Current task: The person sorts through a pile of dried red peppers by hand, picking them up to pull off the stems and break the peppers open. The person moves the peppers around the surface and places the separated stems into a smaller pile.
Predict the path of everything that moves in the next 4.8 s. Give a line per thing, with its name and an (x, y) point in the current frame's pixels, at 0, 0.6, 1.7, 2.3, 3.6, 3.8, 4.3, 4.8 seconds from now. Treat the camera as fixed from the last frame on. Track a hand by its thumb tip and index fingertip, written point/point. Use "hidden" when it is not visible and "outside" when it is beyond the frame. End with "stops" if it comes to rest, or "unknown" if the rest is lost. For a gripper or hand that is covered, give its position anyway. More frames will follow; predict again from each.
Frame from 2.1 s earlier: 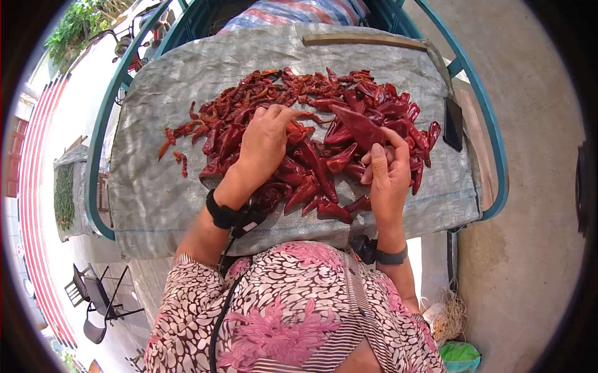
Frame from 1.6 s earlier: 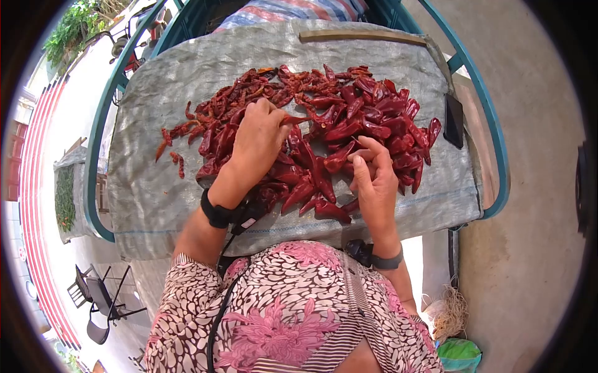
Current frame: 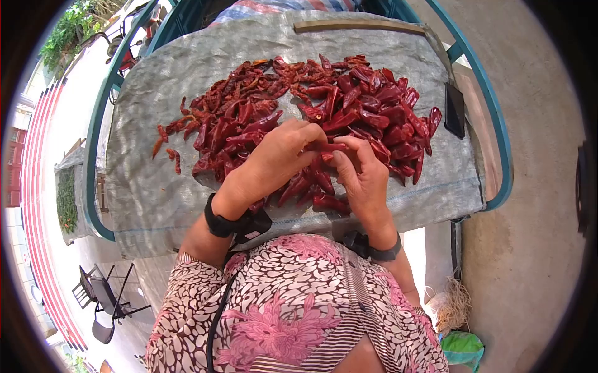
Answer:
wide glossy dried red pepper: hidden hidden (271, 111) (315, 151) (329, 145) (322, 96) hidden hidden
dark dried red pepper: hidden hidden hidden hidden (282, 131) (285, 134) (309, 154) (312, 137)
left hand: (315, 154)/(321, 144) (316, 149)/(306, 110) (272, 123)/(267, 110) (300, 152)/(298, 146) (264, 135)/(276, 120) (267, 135)/(280, 124) (290, 145)/(290, 136) (277, 132)/(288, 113)
right hand: (334, 154)/(338, 139) (342, 147)/(353, 124) (332, 141)/(343, 114) (329, 152)/(331, 143) (331, 153)/(335, 138) (333, 144)/(342, 114) (325, 154)/(326, 144) (324, 153)/(326, 129)

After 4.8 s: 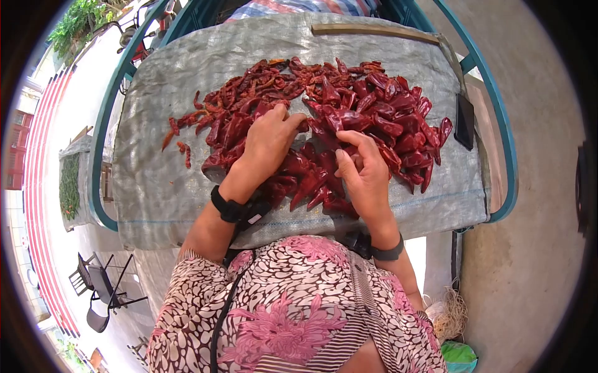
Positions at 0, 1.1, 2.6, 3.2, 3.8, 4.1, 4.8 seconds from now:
wrinkled dried red pepper: hidden (318, 146) (321, 161) (318, 146) hidden hidden hidden
flat dark red pepper: hidden hidden hidden hidden (317, 156) (310, 145) (315, 146)
narrow dark red pepper: hidden hidden hidden hidden hidden (259, 132) (307, 166)
left hand: (292, 132)/(304, 114) (262, 119)/(257, 91) (318, 147)/(316, 145) (245, 125)/(243, 112) (300, 148)/(303, 143) (260, 132)/(257, 114) (291, 161)/(301, 156)
right hand: (338, 156)/(341, 133) (334, 158)/(349, 126) (329, 161)/(333, 150) (339, 154)/(347, 131) (321, 176)/(324, 154) (325, 170)/(327, 153) (318, 171)/(320, 154)

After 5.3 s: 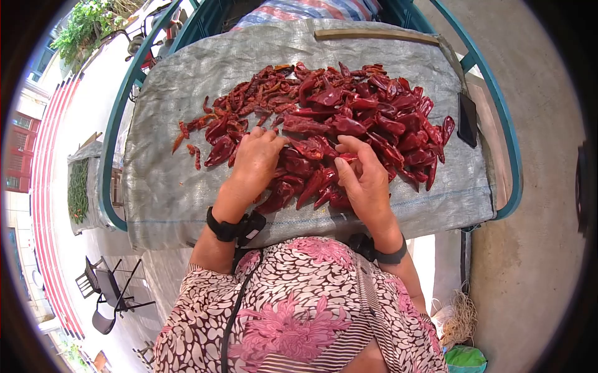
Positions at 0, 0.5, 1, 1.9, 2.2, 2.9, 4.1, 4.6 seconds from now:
broad dark red pepper: (292, 160) (302, 158) (321, 147) (318, 144) (318, 144) hidden hidden hidden
long dried red pepper: hidden hidden hidden (322, 163) (343, 125) (345, 142) stops
tapered dark red pepper: hidden hidden hidden hidden hidden (324, 181) (337, 176) (336, 176)
left hand: (273, 155)/(285, 140) (282, 147)/(288, 139) (296, 150)/(293, 136) (313, 175)/(314, 152) (314, 188)/(305, 172) (308, 174)/(305, 161) (322, 171)/(331, 161) (319, 178)/(330, 160)
right hand: (337, 164)/(343, 137) (322, 173)/(328, 147) (343, 147)/(344, 135) (335, 164)/(340, 157) (353, 144)/(366, 129) (338, 164)/(341, 154) (349, 179)/(354, 168) (358, 182)/(356, 172)

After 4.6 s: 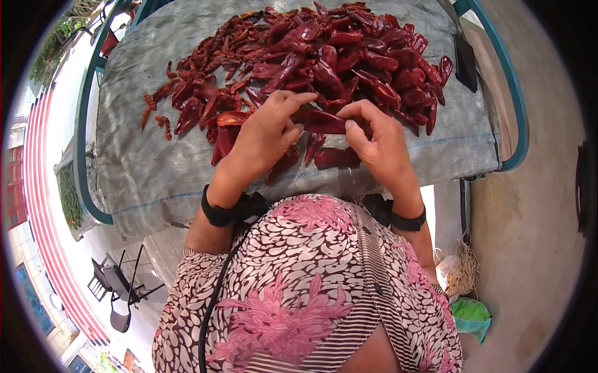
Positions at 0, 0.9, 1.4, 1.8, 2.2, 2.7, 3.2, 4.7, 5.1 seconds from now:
crumpled dried red pepper: hidden (268, 121) (296, 130) (283, 86) hidden hidden hidden hidden hidden
blunt dried red pepper: (336, 159) (336, 159) (336, 159) (332, 158) (328, 129) (325, 109) (306, 78) hidden hidden
plump pointed red pepper: (283, 164) (283, 164) (283, 164) (283, 164) (283, 164) (283, 164) (285, 155) (276, 114) (266, 119)
left hand: (300, 126)/(311, 103) (261, 122)/(263, 100) (292, 133)/(293, 122) (276, 95)/(274, 79) (316, 149)/(318, 120) (277, 146)/(273, 124) (296, 166)/(289, 143) (280, 118)/(281, 101) (244, 103)/(247, 103)
right hand: (347, 126)/(343, 115) (342, 103)/(338, 90) (305, 131)/(305, 117) (333, 157)/(337, 139) (336, 140)/(340, 125) (329, 121)/(333, 102) (326, 117)/(325, 96) (290, 129)/(287, 99) (295, 137)/(304, 127)

